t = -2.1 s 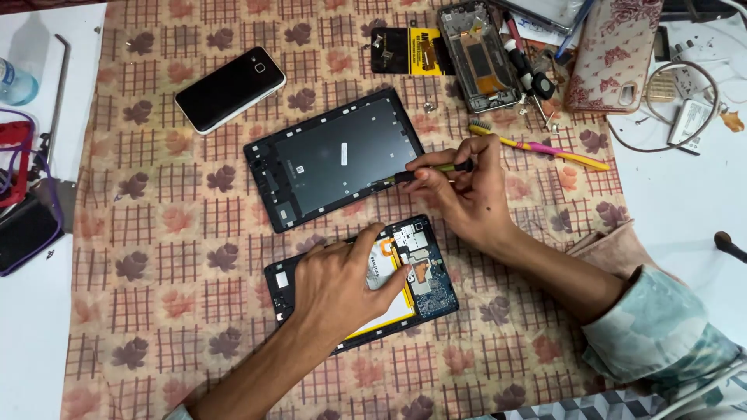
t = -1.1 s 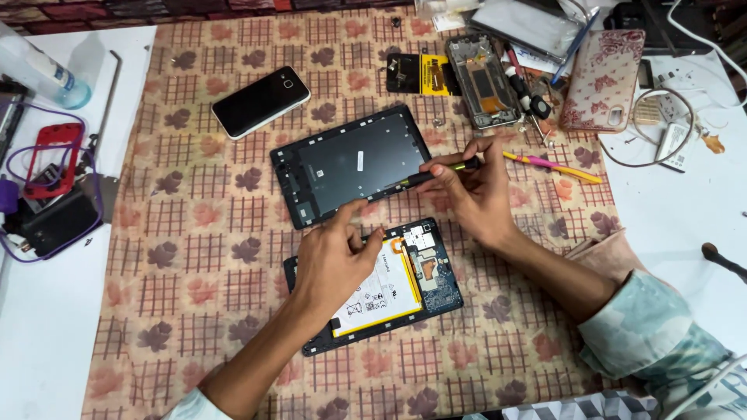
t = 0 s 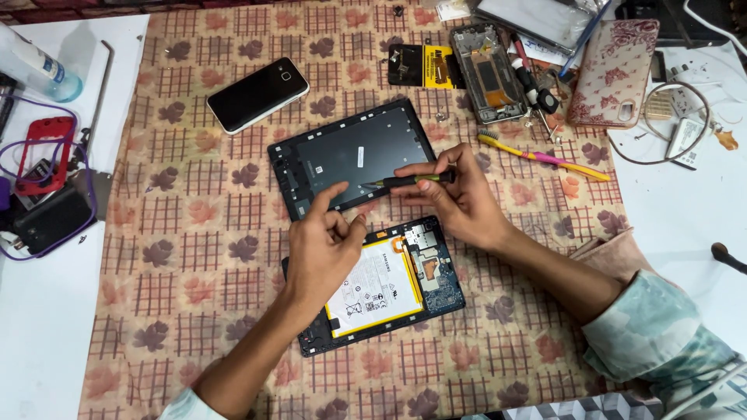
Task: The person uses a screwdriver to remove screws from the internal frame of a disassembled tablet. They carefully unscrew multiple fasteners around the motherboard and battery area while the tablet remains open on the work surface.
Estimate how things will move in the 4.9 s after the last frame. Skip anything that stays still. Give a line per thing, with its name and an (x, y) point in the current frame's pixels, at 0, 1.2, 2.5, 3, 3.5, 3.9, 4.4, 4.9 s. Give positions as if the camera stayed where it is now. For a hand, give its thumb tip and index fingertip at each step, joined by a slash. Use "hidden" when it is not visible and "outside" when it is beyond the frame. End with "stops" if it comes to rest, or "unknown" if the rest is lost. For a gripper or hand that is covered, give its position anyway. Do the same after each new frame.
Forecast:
black and green screwdriver: (413, 180) (429, 170) (481, 195) (466, 241) (462, 246) (450, 272) (458, 253) (455, 267)
left hand: (358, 221)/(345, 186) (351, 213)/(356, 195) (383, 224)/(395, 238) (387, 233)/(398, 246) stops
right hand: (425, 181)/(438, 169) (450, 157)/(463, 147) (473, 193)/(522, 175) (460, 246)/(507, 249) (460, 254)/(501, 248) (456, 281)/(468, 286) (449, 265)/(484, 272) (445, 269)/(477, 278)

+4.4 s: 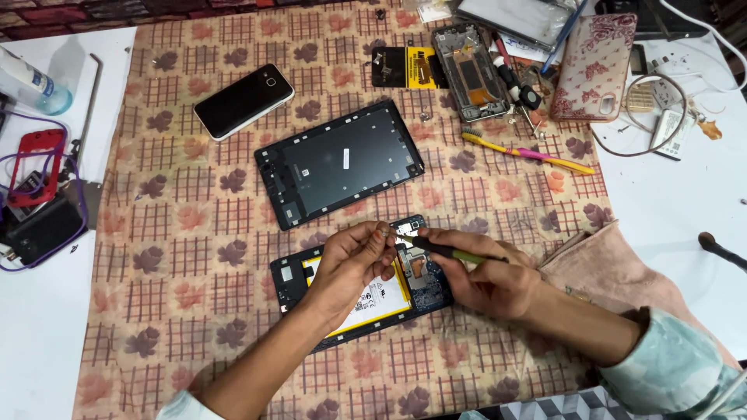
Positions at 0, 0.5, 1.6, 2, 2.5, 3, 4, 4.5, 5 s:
black and green screwdriver: (451, 252) (448, 265) (448, 232) (439, 233) (443, 233) (437, 235) (439, 228) (442, 228) (438, 234)
left hand: (381, 229)/(395, 243) (380, 231)/(394, 244) (360, 233)/(364, 214) (364, 242)/(372, 220) (369, 246)/(375, 226) (364, 253)/(376, 224) (375, 244)/(370, 218) (375, 244)/(371, 222) (374, 246)/(372, 225)
right hand: (441, 264)/(477, 270) (438, 268)/(470, 276) (430, 240)/(469, 219) (427, 239)/(462, 225) (431, 242)/(466, 227) (423, 242)/(457, 226) (428, 241)/(462, 224) (429, 239)/(463, 221) (425, 243)/(456, 229)

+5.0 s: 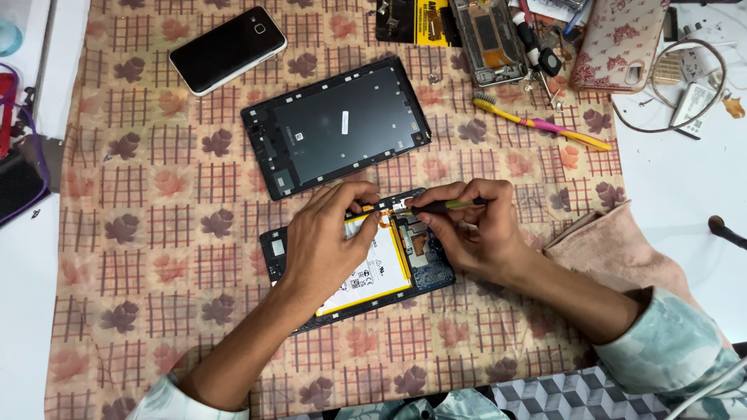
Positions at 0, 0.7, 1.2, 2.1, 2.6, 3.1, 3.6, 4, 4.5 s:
black and green screwdriver: (444, 205) (466, 199) (462, 218) (456, 233) (459, 231) (459, 230) (461, 227) (457, 231) (457, 232)
left hand: (373, 216)/(371, 194) (388, 236)/(391, 228) (400, 231)/(393, 223) (401, 250)/(394, 240) (406, 260)/(386, 248) (407, 254)/(388, 227) (402, 241)/(382, 212) stops
right hand: (428, 215)/(464, 202) (451, 208)/(491, 192) (449, 230)/(479, 208) (445, 243)/(472, 224) (448, 242)/(475, 220) (446, 242)/(474, 220) (449, 238)/(484, 216) (447, 241)/(479, 219) (444, 244)/(476, 220)

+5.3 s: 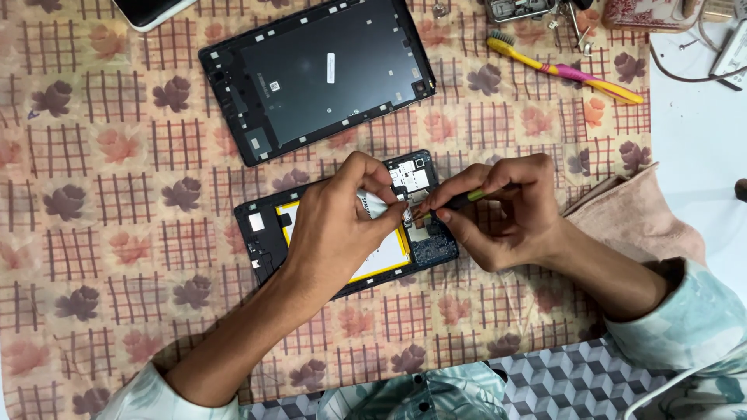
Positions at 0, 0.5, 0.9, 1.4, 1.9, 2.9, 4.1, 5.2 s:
black and green screwdriver: (463, 199) (462, 201) (461, 200) (465, 198) (459, 200) (420, 220) (421, 210) (409, 212)
left hand: (399, 210)/(381, 183) (396, 208)/(386, 198) stops
right hand: (449, 206)/(492, 187) (452, 207)/(493, 188) (450, 207)/(490, 186) (459, 202)/(499, 185) (450, 208)/(488, 187) (412, 242)/(433, 211) (418, 239)/(453, 202) (417, 231)/(448, 201)

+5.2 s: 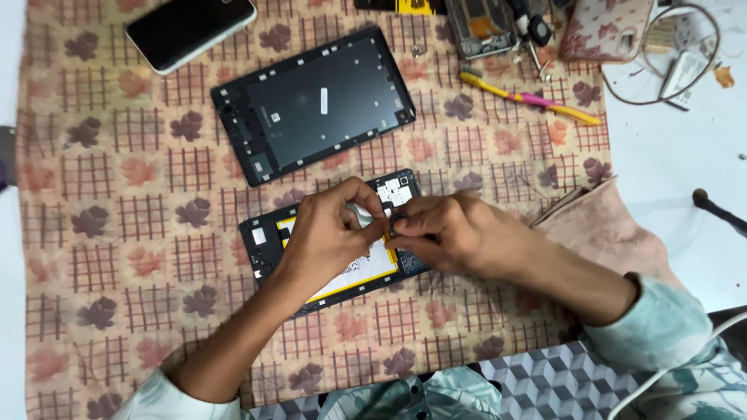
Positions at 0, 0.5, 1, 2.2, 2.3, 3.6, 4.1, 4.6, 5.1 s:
black and green screwdriver: (396, 225) (393, 236) (396, 228) (467, 219) (465, 220) (473, 205) (449, 191) (431, 193) (430, 191)
left hand: (385, 225)/(374, 216) (292, 155)/(304, 143) (303, 159)/(319, 147) (374, 207)/(394, 212) (374, 207)/(394, 212) (368, 197)/(396, 196) (322, 176)/(336, 167) (345, 197)/(354, 182) (356, 208)/(361, 189)
right hand: (405, 243)/(428, 212) (408, 242)/(436, 232) (405, 246)/(421, 222) (433, 225)/(502, 214) (432, 227)/(499, 215) (445, 206)/(506, 187) (429, 195)/(476, 179) (414, 204)/(456, 182) (418, 200)/(454, 178)

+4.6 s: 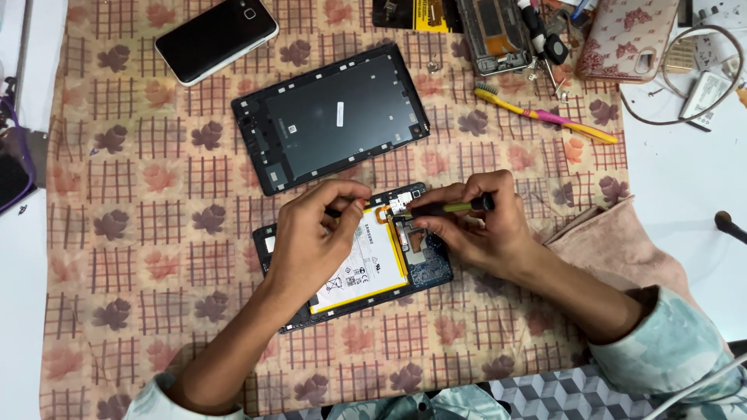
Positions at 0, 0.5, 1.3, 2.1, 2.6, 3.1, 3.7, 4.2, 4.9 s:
black and green screwdriver: (444, 208) (443, 206) (441, 206) (465, 194) (462, 276) (466, 273) (478, 252) (480, 238) (513, 186)
left hand: (357, 209)/(367, 195) (368, 220)/(374, 201) (368, 219)/(374, 206) (370, 234)/(380, 229) (381, 219)/(395, 226) (384, 220)/(397, 228) (387, 226)/(400, 229) (390, 226)/(408, 232) (411, 263)/(418, 258)
right hand: (426, 218)/(469, 197) (430, 214)/(467, 193) (426, 219)/(462, 192) (447, 204)/(492, 176) (500, 290)/(439, 246) (480, 278)/(439, 241) (451, 268)/(510, 251) (454, 244)/(515, 229) (487, 189)/(547, 167)

